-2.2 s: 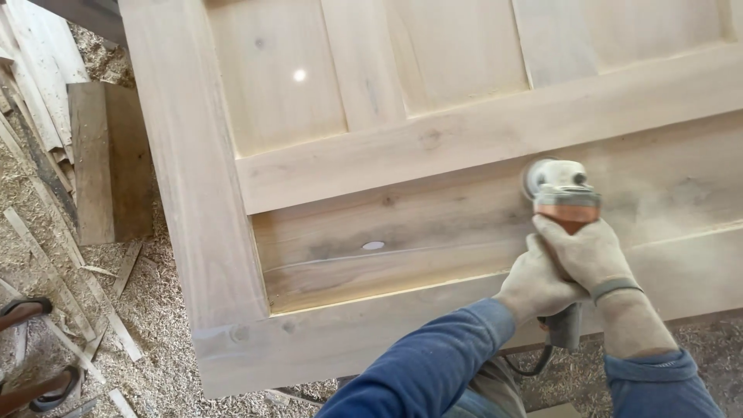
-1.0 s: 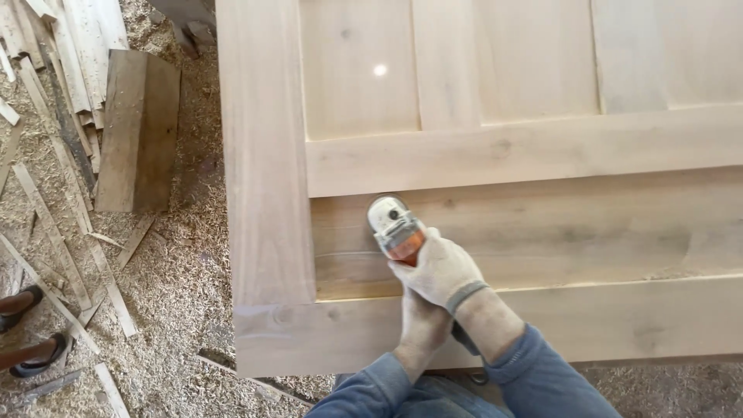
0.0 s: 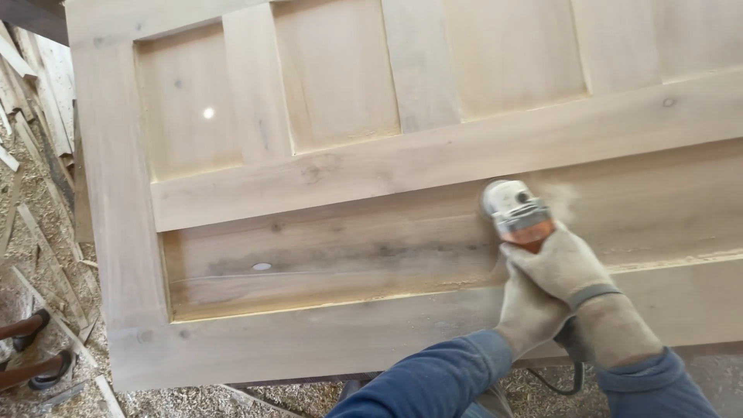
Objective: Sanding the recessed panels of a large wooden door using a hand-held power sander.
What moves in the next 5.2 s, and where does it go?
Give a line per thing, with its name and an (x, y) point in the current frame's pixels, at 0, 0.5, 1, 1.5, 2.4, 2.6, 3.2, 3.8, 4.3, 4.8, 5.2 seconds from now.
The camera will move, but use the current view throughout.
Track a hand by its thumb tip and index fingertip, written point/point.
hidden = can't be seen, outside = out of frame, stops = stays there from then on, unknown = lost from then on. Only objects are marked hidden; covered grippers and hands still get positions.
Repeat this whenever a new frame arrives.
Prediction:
orange and grey power sander: (532, 237) (476, 248) (317, 253) (480, 233) (649, 226) (572, 237) (363, 248) (599, 237) (648, 233) (424, 248) (329, 266)
left hand: (587, 290)/(555, 258) (519, 311)/(481, 258) (365, 280)/(350, 259) (548, 262)/(503, 238) (706, 300)/(643, 256) (628, 299)/(563, 252) (415, 273)/(393, 257) (675, 290)/(609, 249) (691, 311)/(639, 265) (475, 292)/(428, 260) (386, 291)/(361, 269)
right hand: (507, 251)/(538, 237) (453, 258)/(478, 254) (305, 274)/(341, 249) (466, 254)/(487, 234) (621, 235)/(635, 236) (545, 246)/(568, 239) (357, 269)/(385, 246) (573, 251)/(599, 242) (612, 243)/(626, 249) (406, 265)/(426, 249) (325, 289)/(349, 262)

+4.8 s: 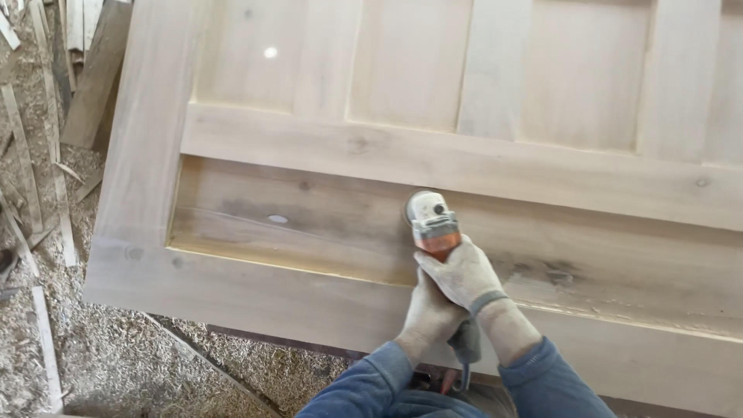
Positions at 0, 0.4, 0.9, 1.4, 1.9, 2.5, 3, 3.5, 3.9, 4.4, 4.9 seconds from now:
orange and grey power sander: (441, 245) (344, 235) (544, 282) (692, 318) (565, 275) (327, 226) (428, 275) (616, 317) (717, 345) (545, 307) (410, 280)
left hand: (480, 300)/(440, 258) (395, 274)/(373, 248) (591, 341)/(549, 292) (718, 399)/(669, 339) (586, 350)/(544, 297) (368, 268)/(344, 235) (477, 317)/(457, 291) (675, 387)/(629, 341) outside/(670, 359) (575, 386)/(528, 324) (457, 338)/(426, 297)
right hand: (420, 256)/(441, 247) (335, 255)/(364, 238) (513, 290)/(542, 284) (648, 316)/(661, 327) (536, 274)/(553, 276) (308, 243)/(336, 228) (408, 290)/(437, 275) (578, 321)/(605, 321) (675, 333)/(678, 351) (517, 309)/(530, 309) (394, 294)/(421, 283)

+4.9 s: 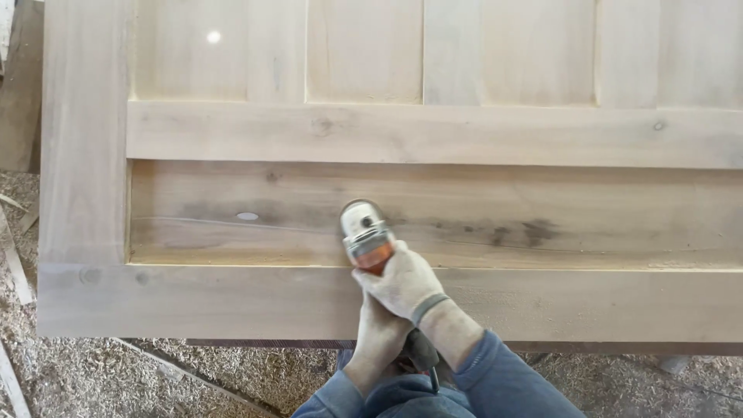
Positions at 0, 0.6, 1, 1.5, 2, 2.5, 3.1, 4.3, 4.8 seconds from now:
orange and grey power sander: (375, 257) (484, 282) (588, 283) (651, 267) (479, 255) (352, 246) (596, 235) (480, 234) (713, 267)
left hand: (426, 304)/(393, 271) (541, 325)/(520, 300) (646, 341)/(617, 311) (675, 344)/(619, 288) (524, 316)/(472, 274) (413, 280)/(380, 261) (387, 215)/(358, 188) (333, 184)/(295, 158) (337, 182)/(295, 158)
right hand: (360, 272)/(386, 258) (467, 297)/(493, 281) (561, 292)/(585, 285) (621, 265)/(629, 280) (455, 265)/(474, 259) (351, 272)/(375, 247) (572, 252)/(589, 242) (470, 253)/(487, 239) (677, 273)/(703, 274)

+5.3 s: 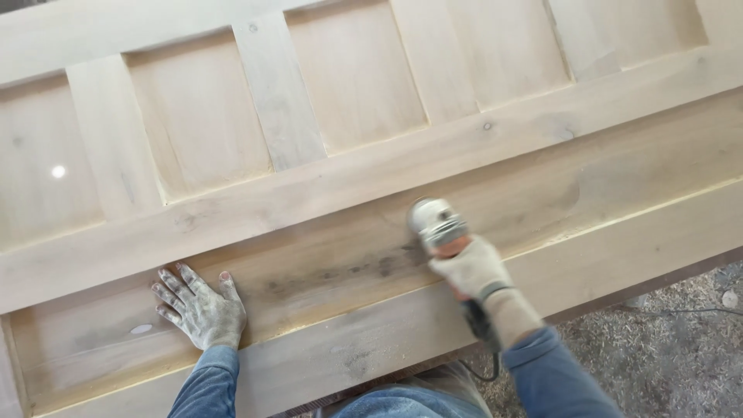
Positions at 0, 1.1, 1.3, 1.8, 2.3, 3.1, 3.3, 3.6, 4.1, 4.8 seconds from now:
orange and grey power sander: (452, 246) (487, 228) (395, 251) (429, 288) (546, 261) (325, 328) (284, 340) (400, 305) (516, 261) (635, 218)
left hand: (224, 272)/(173, 263) (221, 272)/(172, 263) (218, 275)/(172, 262) (225, 276)/(181, 259) (228, 272)/(183, 258) (130, 362)/(98, 342) (142, 355)/(109, 335) (160, 343)/(121, 326) (264, 293)/(235, 270) (288, 291)/(258, 268)
right hand: (433, 264)/(448, 253) (468, 243)/(485, 240) (383, 275)/(397, 260) (421, 310)/(432, 285) (522, 276)/(540, 273) (323, 354)/(329, 327) (292, 362)/(305, 333) (392, 327)/(401, 297) (503, 279)/(511, 254) (610, 237)/(628, 227)

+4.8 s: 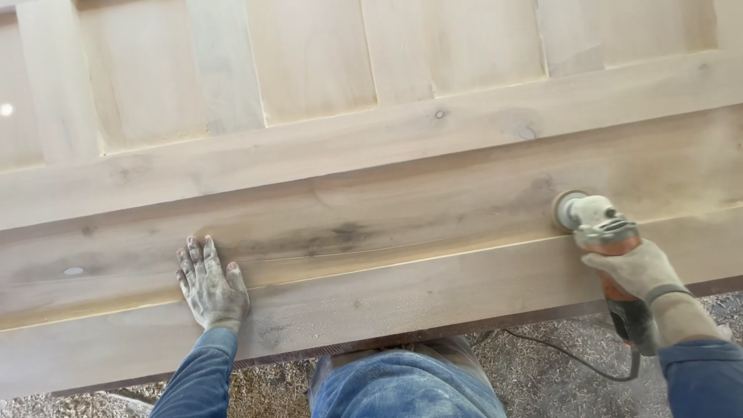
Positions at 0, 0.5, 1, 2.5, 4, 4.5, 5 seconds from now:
orange and grey power sander: (614, 246) (423, 266) (309, 277) (681, 241) (578, 260) outside outside
left hand: (232, 262)/(203, 235) (235, 264)/(210, 236) (220, 278)/(205, 243) (350, 242)/(327, 211) (346, 244)/(328, 213) (423, 238)/(397, 211) (438, 233)/(412, 206)
right hand: (581, 261)/(606, 254) (405, 286)/(419, 268) (308, 297)/(327, 275) (651, 257)/(670, 250) (566, 279)/(577, 254) outside outside

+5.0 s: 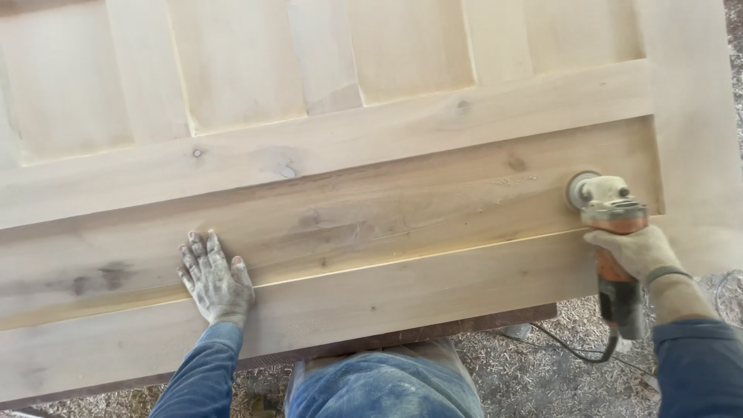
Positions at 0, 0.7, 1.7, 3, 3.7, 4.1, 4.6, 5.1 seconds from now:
orange and grey power sander: (618, 230) (292, 291) (468, 268) (201, 295) (403, 269) (421, 257) (250, 282) (375, 259)
left hand: (236, 257)/(206, 230) (168, 286)/(155, 254) (167, 286)/(154, 256) (61, 317)/(41, 296) (66, 316)/(47, 295) stops
right hand: (587, 242)/(609, 238) (289, 310)/(305, 288) (446, 285)/(467, 268) (199, 315)/(223, 290) (378, 288)/(403, 271) (394, 267)/(417, 263) (235, 302)/(257, 281) (352, 278)/(379, 265)

